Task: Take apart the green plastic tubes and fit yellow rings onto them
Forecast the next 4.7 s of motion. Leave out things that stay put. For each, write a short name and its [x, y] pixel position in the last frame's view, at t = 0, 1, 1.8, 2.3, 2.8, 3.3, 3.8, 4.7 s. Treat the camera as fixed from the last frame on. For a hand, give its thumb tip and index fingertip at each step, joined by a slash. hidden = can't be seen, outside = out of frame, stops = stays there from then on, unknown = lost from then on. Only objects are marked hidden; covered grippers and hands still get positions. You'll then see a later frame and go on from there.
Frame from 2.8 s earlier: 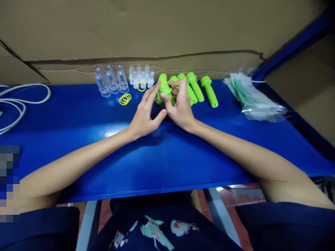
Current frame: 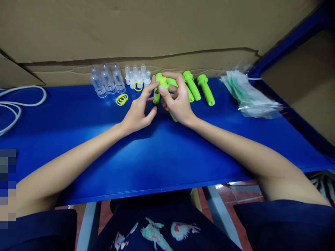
green plastic tube: [169, 100] [164, 110] [163, 114] [162, 114] [161, 115] [161, 114] [163, 110] [164, 114]
yellow ring: [163, 80] [157, 90] [154, 96] [151, 96] [149, 97] [151, 96] [158, 87] [152, 96]
left hand: [155, 109]/[162, 83] [150, 99]/[155, 95] [147, 102]/[147, 104] [129, 110]/[128, 102] [53, 149]/[14, 139] [134, 126]/[128, 98] [168, 107]/[160, 82] [152, 98]/[149, 99]

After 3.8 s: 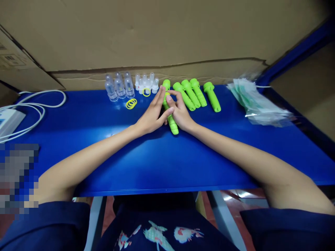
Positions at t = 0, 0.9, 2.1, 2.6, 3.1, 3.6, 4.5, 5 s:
yellow ring: [166, 93] [160, 102] hidden hidden [167, 97] [163, 99] stops
left hand: [174, 112]/[167, 89] [160, 103]/[157, 104] [160, 105]/[162, 108] [159, 108]/[167, 105] [164, 109]/[166, 99] [164, 107]/[160, 99] [160, 107]/[159, 100] [158, 106]/[159, 101]
right hand: [164, 96]/[166, 95] [160, 98]/[159, 102] [159, 100]/[156, 101] [161, 98]/[158, 98] [169, 94]/[169, 97] [164, 95]/[163, 101] [159, 113]/[157, 96] [157, 112]/[158, 94]

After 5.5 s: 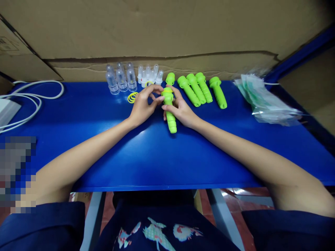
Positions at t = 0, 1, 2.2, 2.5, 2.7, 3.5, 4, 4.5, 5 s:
yellow ring: [167, 91] [164, 88] [162, 88] stops
left hand: [164, 97]/[163, 92] [165, 96]/[158, 91] [165, 94]/[156, 91] [166, 96]/[155, 95] [166, 96]/[154, 98] [161, 91]/[154, 92] [157, 93]/[155, 92] stops
right hand: [159, 107]/[162, 86] [161, 98]/[164, 93] [157, 106]/[161, 98] [159, 107]/[160, 100] [159, 107]/[160, 100] [160, 98]/[162, 98] [162, 99]/[161, 102] stops

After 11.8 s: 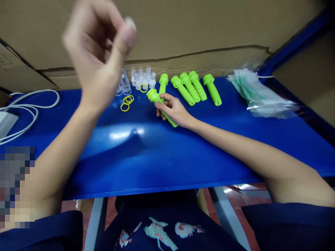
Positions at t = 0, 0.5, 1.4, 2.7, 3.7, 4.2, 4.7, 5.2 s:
left hand: [143, 53]/[148, 45] [159, 92]/[159, 92] [156, 91]/[157, 93] [157, 91]/[156, 93] [160, 93]/[156, 99] [159, 90]/[156, 99] stops
right hand: [151, 103]/[156, 100] [152, 105]/[153, 102] [156, 104]/[156, 91] [155, 105]/[153, 89] [156, 107]/[158, 96] stops

